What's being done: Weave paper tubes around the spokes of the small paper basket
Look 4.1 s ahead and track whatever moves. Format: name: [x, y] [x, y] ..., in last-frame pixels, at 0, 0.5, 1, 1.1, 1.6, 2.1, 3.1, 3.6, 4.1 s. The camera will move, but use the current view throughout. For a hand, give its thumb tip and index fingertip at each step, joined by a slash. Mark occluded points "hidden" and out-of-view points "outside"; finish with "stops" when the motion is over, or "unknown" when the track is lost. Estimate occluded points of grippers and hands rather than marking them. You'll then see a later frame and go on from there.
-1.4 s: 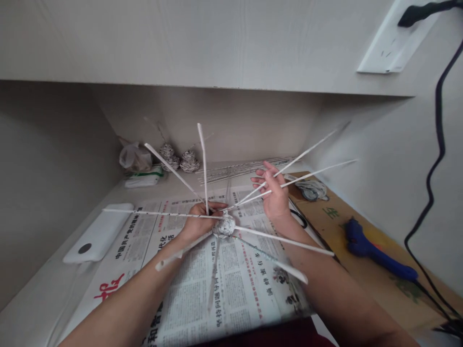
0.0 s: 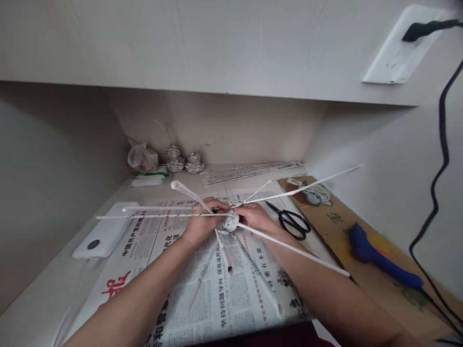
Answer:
small woven paper basket with long spokes: [229, 222] [230, 220] [227, 223] [227, 223] [226, 225] [224, 223] [222, 225] [219, 224] [226, 222]
left hand: [231, 212]/[230, 210] [229, 210]/[232, 208] [227, 211]/[226, 207] [226, 211]/[225, 208] [227, 211]/[225, 210] [227, 210]/[224, 209] [223, 210]/[220, 212] [218, 210]/[216, 212] [224, 208]/[221, 211]
right hand: [229, 210]/[232, 212] [229, 206]/[233, 212] [229, 208]/[230, 212] [229, 208]/[228, 211] [227, 210]/[228, 206] [229, 208]/[229, 208] [254, 190]/[258, 182] [264, 179]/[267, 175] [233, 200]/[234, 209]

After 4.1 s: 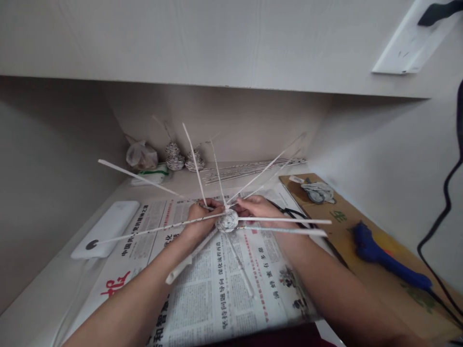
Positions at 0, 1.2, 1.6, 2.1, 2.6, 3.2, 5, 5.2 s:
left hand: [225, 207]/[222, 209] [220, 209]/[222, 197] [231, 214]/[228, 211] [232, 210]/[225, 213] [231, 210]/[225, 211] [231, 213]/[226, 212] [233, 209]/[225, 213] [234, 209]/[226, 212]
right hand: [234, 198]/[235, 207] [230, 206]/[234, 207] [230, 209]/[233, 210] [229, 209]/[230, 211] [231, 220]/[230, 218] [230, 222]/[229, 223] [228, 212]/[230, 214] [228, 213]/[230, 214]

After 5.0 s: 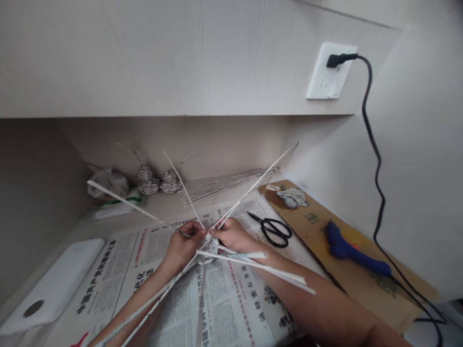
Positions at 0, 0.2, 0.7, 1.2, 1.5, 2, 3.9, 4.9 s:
left hand: [211, 229]/[204, 234] [211, 228]/[204, 233] [211, 231]/[201, 237] [209, 234]/[206, 233] [205, 236]/[206, 234] [209, 235]/[206, 234] [207, 228]/[204, 225] [211, 229]/[207, 228]
right hand: [208, 231]/[210, 233] [208, 232]/[210, 233] [210, 233]/[211, 232] [209, 231]/[219, 236] [206, 253]/[204, 247] [209, 219]/[213, 221] [202, 232]/[210, 234] [212, 218]/[217, 227]

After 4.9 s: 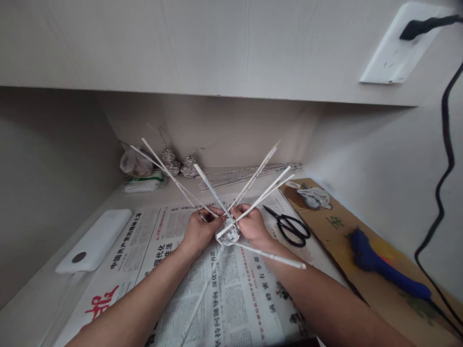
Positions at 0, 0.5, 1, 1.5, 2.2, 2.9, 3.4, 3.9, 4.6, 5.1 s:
left hand: [228, 217]/[224, 216] [225, 215]/[224, 213] [226, 216]/[225, 212] [224, 213]/[219, 212] [218, 205]/[217, 213] [224, 213]/[219, 210] [225, 215]/[224, 214] unknown
right hand: [230, 207]/[233, 216] [226, 210]/[232, 213] [227, 213]/[229, 212] [226, 216]/[227, 214] [223, 215]/[226, 216] [221, 217]/[223, 218] [220, 217]/[223, 220] [225, 212]/[228, 213] [224, 218]/[225, 215] [221, 216]/[225, 216]

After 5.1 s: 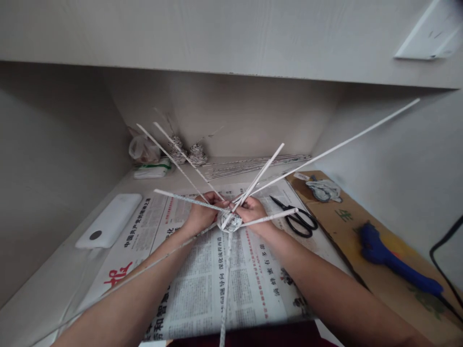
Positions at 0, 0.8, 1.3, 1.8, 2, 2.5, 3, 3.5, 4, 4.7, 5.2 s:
right hand: [228, 204]/[232, 204] [226, 202]/[231, 206] [234, 197]/[242, 206] [243, 187]/[235, 188] [257, 175]/[254, 174] [237, 198]/[227, 212] [238, 205]/[238, 206] [233, 203]/[237, 207] [232, 204]/[236, 205] [235, 204]/[238, 207] [234, 206]/[234, 204]

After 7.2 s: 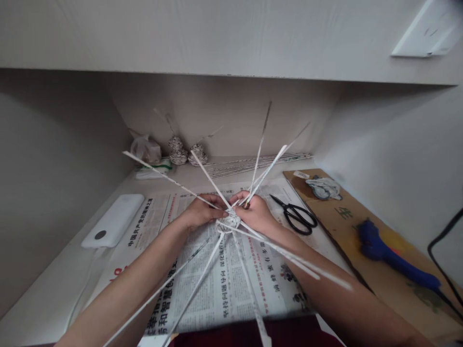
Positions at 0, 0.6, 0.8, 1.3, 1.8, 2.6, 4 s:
small woven paper basket with long spokes: [229, 222] [228, 221] [228, 220] [228, 220] [230, 220] [228, 223] [221, 201]
left hand: [231, 215]/[228, 209] [235, 208]/[230, 206] [235, 206]/[229, 205] [235, 204]/[228, 206] [235, 209]/[232, 204] [234, 210]/[229, 204] [223, 195]/[221, 193]
right hand: [234, 209]/[232, 202] [235, 209]/[231, 203] [234, 207]/[231, 202] [236, 208]/[232, 203] [237, 208]/[233, 203] [234, 207]/[232, 202] [224, 207]/[225, 202]

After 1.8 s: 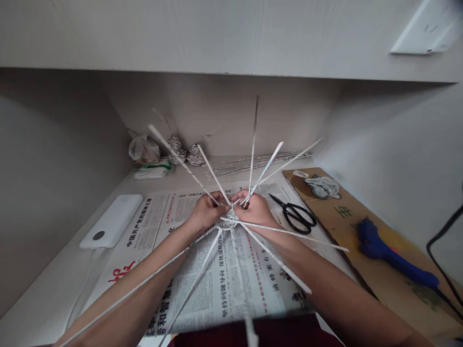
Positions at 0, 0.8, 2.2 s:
small woven paper basket with long spokes: [229, 220] [227, 222] [219, 200]
left hand: [234, 209]/[231, 203] [233, 209]/[228, 203] [222, 195]/[219, 192]
right hand: [236, 208]/[232, 202] [232, 207]/[231, 202] [223, 207]/[223, 201]

